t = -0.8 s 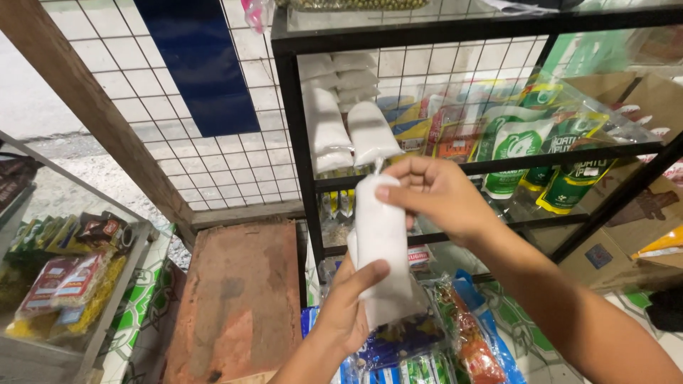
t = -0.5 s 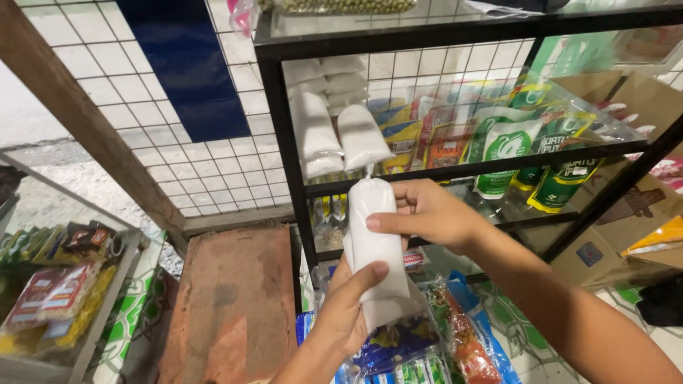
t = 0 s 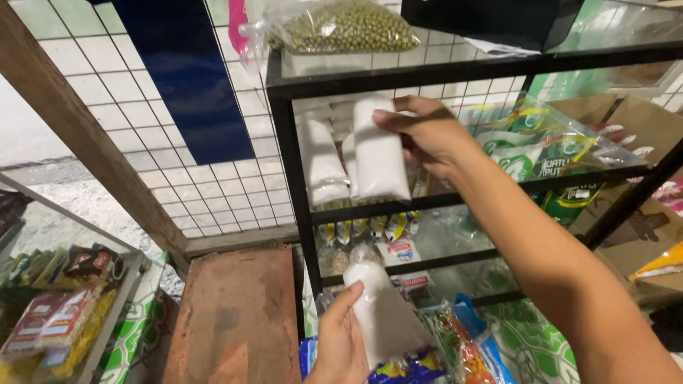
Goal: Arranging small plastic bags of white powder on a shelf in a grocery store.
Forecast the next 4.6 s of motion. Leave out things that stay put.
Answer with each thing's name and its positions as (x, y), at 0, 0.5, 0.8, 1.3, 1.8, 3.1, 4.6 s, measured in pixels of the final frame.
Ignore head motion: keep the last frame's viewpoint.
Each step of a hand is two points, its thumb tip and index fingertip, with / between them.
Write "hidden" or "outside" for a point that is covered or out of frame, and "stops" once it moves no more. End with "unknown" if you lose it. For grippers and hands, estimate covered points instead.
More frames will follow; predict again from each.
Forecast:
small plastic bag of white powder: (379, 151) (362, 155) (350, 151) stops
small plastic bag of white powder: (383, 313) (387, 320) (387, 319) (387, 318) (384, 304) (355, 166) (311, 143)
small plastic bag of white powder: hidden hidden hidden hidden hidden (374, 306) (369, 288)
left hand: (354, 284)/(378, 275) (362, 301)/(383, 291) (360, 301)/(382, 290) (364, 302)/(383, 290) (352, 270)/(385, 270) (363, 295)/(378, 274) (367, 299)/(327, 222)
right hand: (377, 120)/(380, 116) (353, 126)/(362, 125) (353, 144)/(356, 122) (369, 189)/(350, 155) (380, 185)/(375, 155) (362, 140)/(356, 119) (356, 253)/(354, 223)

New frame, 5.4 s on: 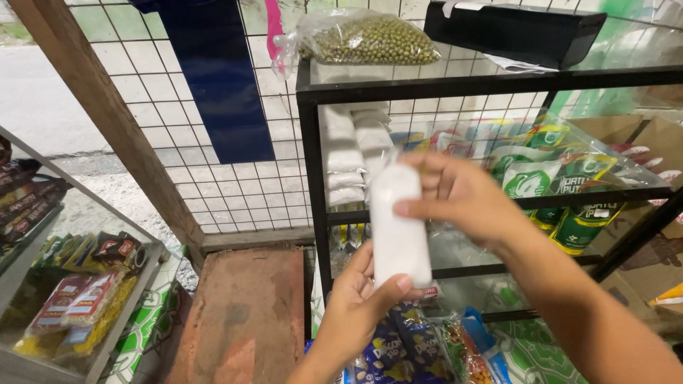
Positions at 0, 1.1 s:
small plastic bag of white powder: (399, 226) (368, 138)
left hand: (404, 276)/(406, 243) (298, 311)/(310, 303)
right hand: (400, 211)/(390, 169) (368, 128)/(367, 124)

